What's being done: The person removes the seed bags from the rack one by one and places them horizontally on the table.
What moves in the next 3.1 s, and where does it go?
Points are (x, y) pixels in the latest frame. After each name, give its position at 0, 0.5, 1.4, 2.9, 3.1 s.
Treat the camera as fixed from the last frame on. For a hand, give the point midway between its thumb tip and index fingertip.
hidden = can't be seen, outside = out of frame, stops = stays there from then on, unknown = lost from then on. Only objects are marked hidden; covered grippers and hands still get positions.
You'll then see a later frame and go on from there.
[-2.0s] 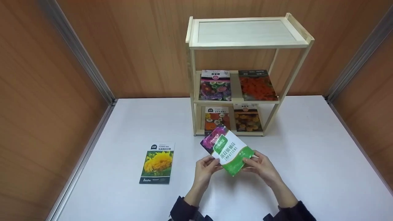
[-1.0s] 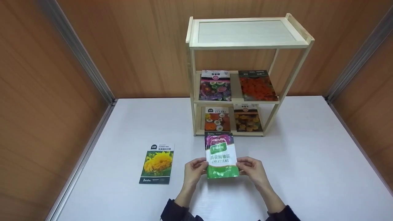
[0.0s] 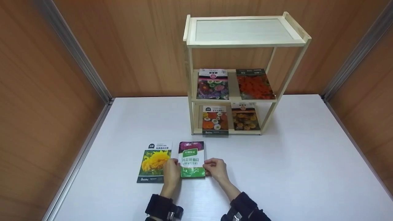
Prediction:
green, white and purple impatiens seed packet: (192, 159) (189, 159) (191, 159) (200, 164) (200, 164)
left hand: (175, 163) (173, 163) (188, 155) (207, 91) (208, 90)
right hand: (201, 165) (198, 167) (207, 162) (227, 88) (222, 91)

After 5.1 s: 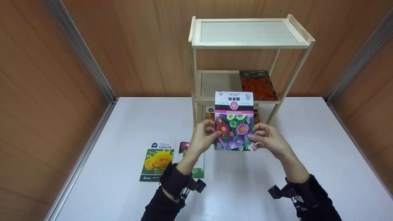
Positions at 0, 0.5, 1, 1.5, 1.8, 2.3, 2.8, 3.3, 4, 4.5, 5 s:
purple and pink aster seed packet: (234, 121) (232, 141) (232, 149) (230, 145) (228, 146) (231, 154) (228, 163) (228, 146) (222, 147) (230, 161) (232, 156)
left hand: (217, 129) (215, 149) (216, 157) (222, 161) (221, 162) (217, 167) (211, 171) (214, 159) (217, 158) (219, 167) (218, 165)
right hand: (248, 135) (244, 154) (243, 163) (238, 160) (236, 162) (250, 153) (251, 158) (250, 152) (244, 157) (251, 160) (250, 162)

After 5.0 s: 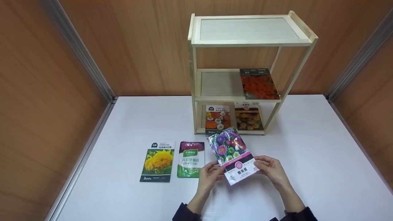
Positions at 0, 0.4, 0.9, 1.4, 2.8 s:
purple and pink aster seed packet: (233, 156) (230, 154) (226, 159) stops
left hand: (219, 165) (215, 168) (209, 172) (208, 173) (233, 125)
right hand: (251, 161) (245, 167) (239, 173) (237, 176) (260, 121)

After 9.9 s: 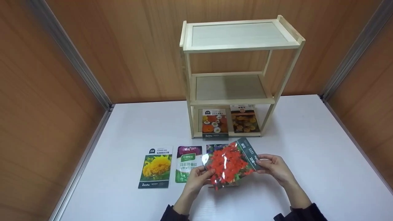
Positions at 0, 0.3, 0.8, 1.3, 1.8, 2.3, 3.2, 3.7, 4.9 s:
red salvia seed packet: (230, 163) (228, 155) (222, 155) (223, 157) (231, 168) (237, 167) (252, 164) (257, 162) (256, 162)
left hand: (213, 168) (216, 163) (222, 164) (218, 165) (219, 174) (222, 171) (234, 163) (239, 165) (232, 155)
right hand: (253, 160) (250, 161) (242, 166) (240, 167) (245, 167) (249, 168) (263, 168) (268, 167) (265, 160)

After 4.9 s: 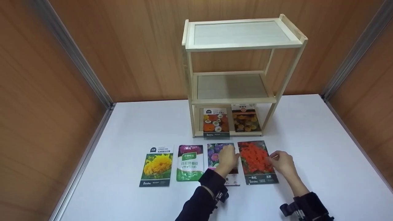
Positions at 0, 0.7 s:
left hand: (234, 154) (212, 130)
right hand: (266, 159) (234, 129)

